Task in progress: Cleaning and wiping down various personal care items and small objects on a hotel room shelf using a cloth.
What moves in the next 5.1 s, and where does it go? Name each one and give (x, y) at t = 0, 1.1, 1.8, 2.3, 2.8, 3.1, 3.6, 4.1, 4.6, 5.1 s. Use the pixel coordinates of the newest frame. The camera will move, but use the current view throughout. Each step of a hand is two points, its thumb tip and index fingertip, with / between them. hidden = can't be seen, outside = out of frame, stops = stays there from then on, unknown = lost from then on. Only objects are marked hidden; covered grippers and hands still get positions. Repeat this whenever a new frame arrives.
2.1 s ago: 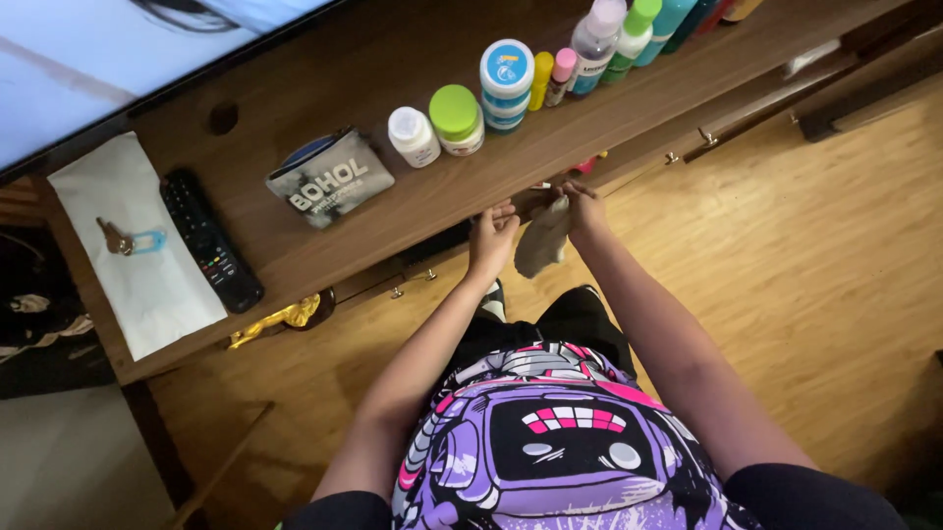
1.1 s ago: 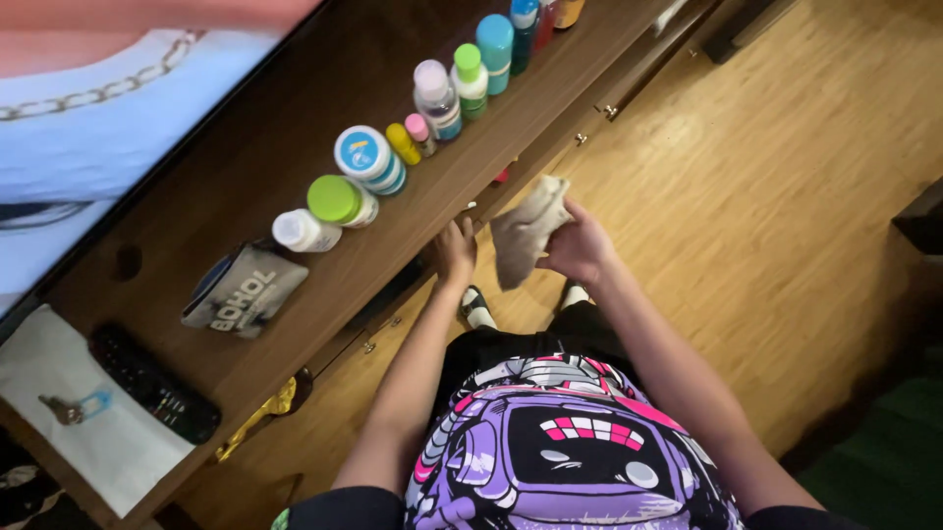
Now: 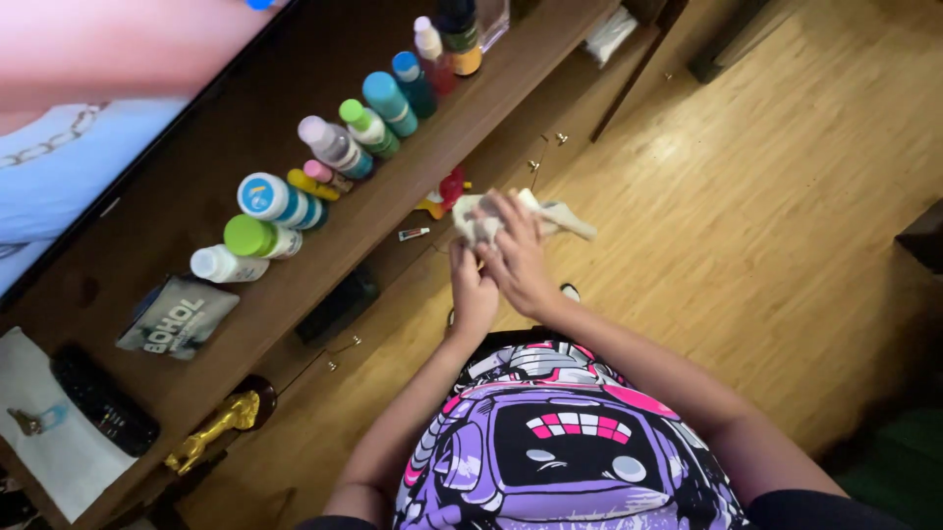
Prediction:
light grey cloth: (508, 218) (699, 166) (680, 182) (711, 163) (702, 167) (661, 182) (669, 171) (665, 152) (700, 173) (639, 201)
cream squeeze tube with grey cap: (486, 228) (601, 204) (610, 220) (623, 218) (625, 224) (624, 233) (638, 240) (639, 216) (604, 197) (618, 204)
left hand: (494, 260)/(482, 234) (598, 203)/(593, 182) (589, 187)/(614, 181) (597, 188)/(623, 179) (598, 181)/(642, 172) (584, 188)/(642, 185) (613, 193)/(650, 208) (627, 187)/(649, 202) (583, 182)/(600, 185) (619, 171)/(621, 133)
right hand: (479, 246)/(472, 215) (708, 170)/(706, 159) (667, 209)/(640, 192) (652, 210)/(637, 185) (657, 226)/(632, 224) (668, 204)/(647, 208) (655, 192)/(645, 190) (650, 197)/(638, 196) (624, 239)/(607, 238) (620, 299)/(606, 261)

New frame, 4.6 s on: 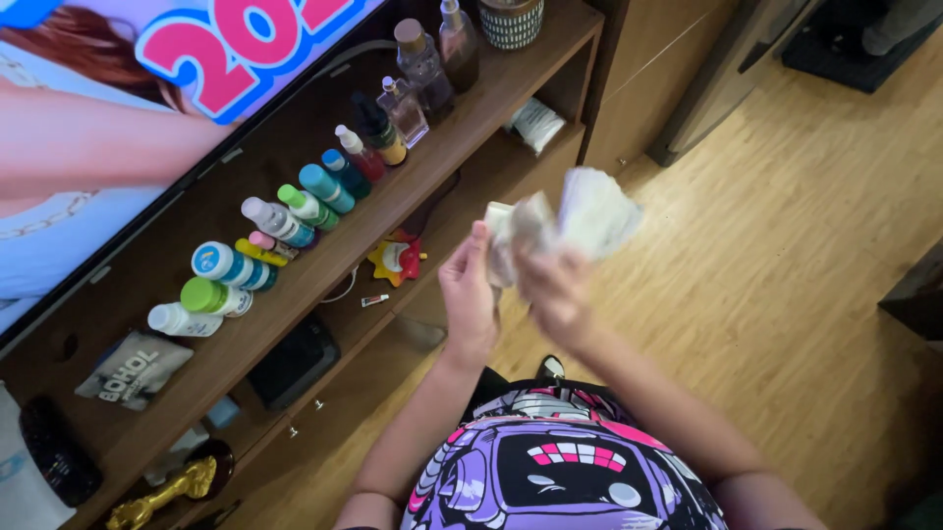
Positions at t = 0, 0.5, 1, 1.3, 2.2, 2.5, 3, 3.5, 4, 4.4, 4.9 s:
light grey cloth: (578, 218) (527, 243) (527, 242) (545, 226) (563, 259) (557, 310) (579, 311) (590, 273) (575, 250) (615, 235) (595, 278)
cream squeeze tube with grey cap: (501, 241) (502, 245) (503, 250) (516, 269) (502, 265) (505, 275) (534, 265) (505, 232) (531, 247) (532, 261) (528, 264)
left hand: (481, 230)/(497, 233) (485, 217)/(492, 188) (477, 234)/(491, 184) (478, 250)/(532, 210) (476, 237)/(510, 193) (474, 244)/(508, 198) (560, 285)/(523, 237) (528, 256)/(506, 225) (542, 311)/(543, 245) (555, 319)/(545, 242) (534, 275)/(529, 234)
right hand: (522, 277)/(512, 277) (519, 328)/(508, 297) (515, 282)/(512, 273) (540, 269)/(517, 259) (554, 310)/(536, 283) (582, 261)/(577, 252) (569, 254)/(566, 243) (626, 249)/(614, 250) (568, 290)/(521, 279) (593, 287)/(555, 277) (664, 243)/(627, 218)

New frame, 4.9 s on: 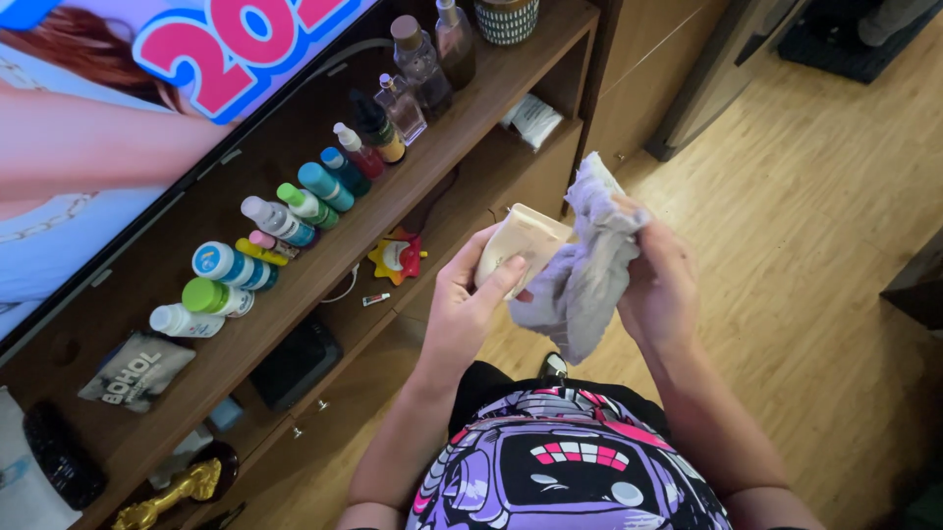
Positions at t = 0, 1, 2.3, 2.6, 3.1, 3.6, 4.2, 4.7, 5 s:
light grey cloth: (586, 265) (578, 263) (569, 207) (580, 196) (557, 212) (559, 208) (526, 243) (506, 352) (518, 347)
cream squeeze tube with grey cap: (519, 252) (485, 234) (515, 256) (527, 262) (515, 264) (500, 241) (496, 224) (492, 232) (474, 225)
left hand: (524, 263)/(518, 222) (480, 220)/(486, 217) (529, 244)/(530, 217) (517, 239)/(538, 233) (448, 246)/(532, 252) (477, 221)/(505, 224) (479, 215)/(482, 202) (454, 233)/(470, 174) (524, 219)/(462, 180)
right hand: (654, 228)/(617, 204) (580, 235)/(578, 224) (540, 226)/(547, 222) (542, 231)/(545, 229) (521, 242)/(515, 231) (531, 237)/(532, 220) (506, 271)/(497, 267) (487, 272)/(483, 270) (497, 280)/(490, 293)

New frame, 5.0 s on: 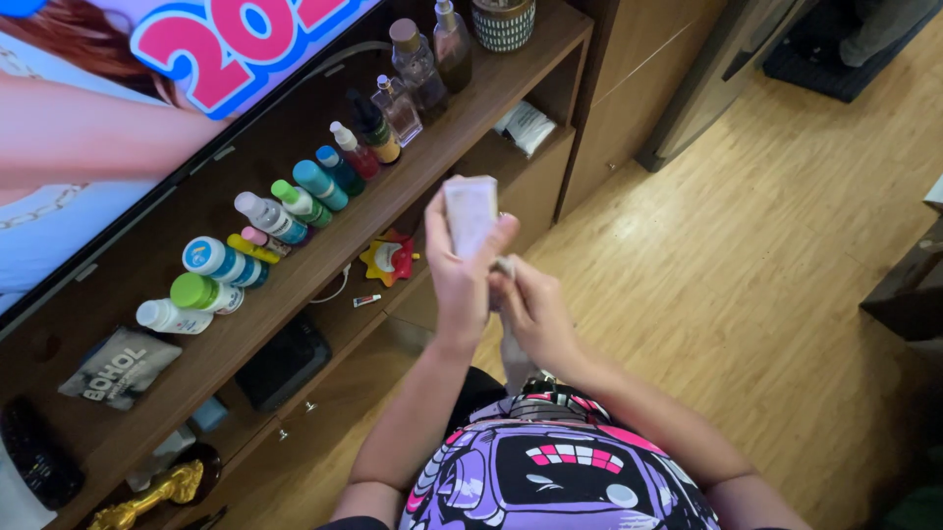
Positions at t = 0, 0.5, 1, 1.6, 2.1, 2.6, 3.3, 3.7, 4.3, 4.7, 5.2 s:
light grey cloth: (514, 346) (520, 245) (545, 228) (558, 226) (584, 217) (552, 226) (540, 196) (562, 240) (538, 278) (530, 274) (506, 327)
cream squeeze tube with grey cap: (473, 224) (465, 221) (487, 214) (504, 226) (511, 231) (512, 241) (512, 249) (527, 253) (509, 238) (517, 234) (495, 226)
left hand: (523, 218)/(461, 180) (440, 206)/(487, 187) (438, 214)/(484, 193) (439, 207)/(518, 209) (431, 210)/(541, 184) (442, 226)/(544, 202) (446, 223)/(528, 215) (470, 223)/(545, 214) (469, 210)/(505, 181) (493, 210)/(520, 208) (470, 201)/(489, 205)
right hand: (494, 279)/(487, 292) (486, 289)/(465, 269) (509, 275)/(492, 265) (519, 262)/(492, 258) (535, 264)/(501, 261) (508, 260)/(498, 254) (523, 228)/(514, 220) (555, 218)/(540, 213) (554, 243)/(535, 234) (546, 278)/(517, 283) (513, 279)/(505, 259)

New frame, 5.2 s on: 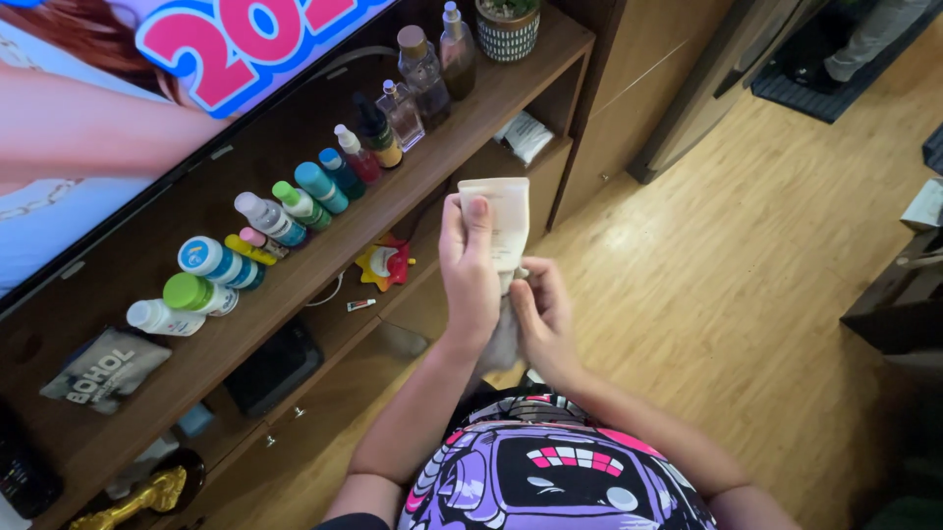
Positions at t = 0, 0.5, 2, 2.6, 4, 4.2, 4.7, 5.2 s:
light grey cloth: (505, 327) (535, 325) (551, 259) (585, 266) (569, 275) (537, 241) (545, 233) (563, 265)
cream squeeze tube with grey cap: (498, 227) (500, 209) (506, 226) (533, 244) (518, 248) (518, 229) (515, 258) (488, 238)
left hand: (473, 201)/(492, 206) (511, 223)/(499, 206) (509, 238)/(512, 222) (535, 244)/(530, 230) (494, 239)/(513, 227) (492, 239)/(525, 210) (473, 249)/(544, 239) (455, 217)/(469, 204)
right hand: (514, 280)/(506, 260) (514, 270)/(518, 254) (528, 260)/(542, 204) (633, 219)/(618, 214) (606, 203)/(626, 196) (532, 236)/(546, 226) (549, 227)/(532, 226) (573, 260)/(568, 253)

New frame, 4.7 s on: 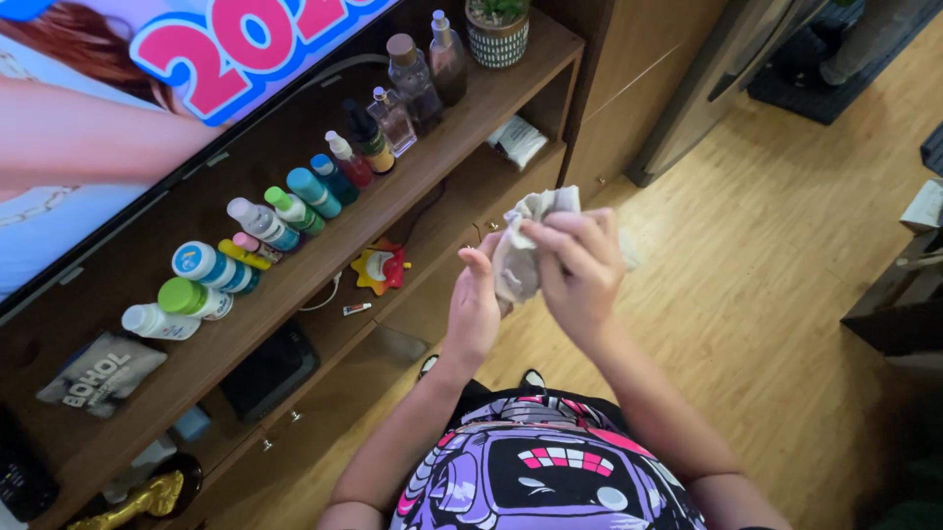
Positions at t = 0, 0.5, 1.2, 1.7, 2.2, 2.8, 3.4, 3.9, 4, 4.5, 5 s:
light grey cloth: (533, 233) (552, 264) (536, 260) (523, 272) (526, 308) (547, 286) (539, 258) (516, 229) (522, 255) (507, 308) (519, 340)
cream squeeze tube with grey cap: (505, 258) (479, 239) (493, 230) (492, 253) (490, 251) (522, 256) (504, 257) (509, 276) (500, 255) (469, 239) (485, 229)
left hand: (463, 249)/(533, 239) (445, 219)/(460, 206) (449, 212)/(526, 215) (467, 223)/(515, 198) (454, 219)/(499, 205) (527, 250)/(529, 234) (488, 230)/(505, 217) (494, 233)/(511, 227) (481, 224)/(500, 209) (439, 221)/(450, 213) (505, 232)/(514, 206)
right hand: (537, 227)/(520, 225) (562, 259)/(557, 252) (495, 283)/(489, 252) (523, 257)/(496, 226) (537, 283)/(496, 278) (543, 242)/(530, 244) (518, 266)/(501, 231) (526, 238)/(513, 227) (507, 265)/(498, 254) (510, 275)/(499, 261) (512, 263)/(515, 295)

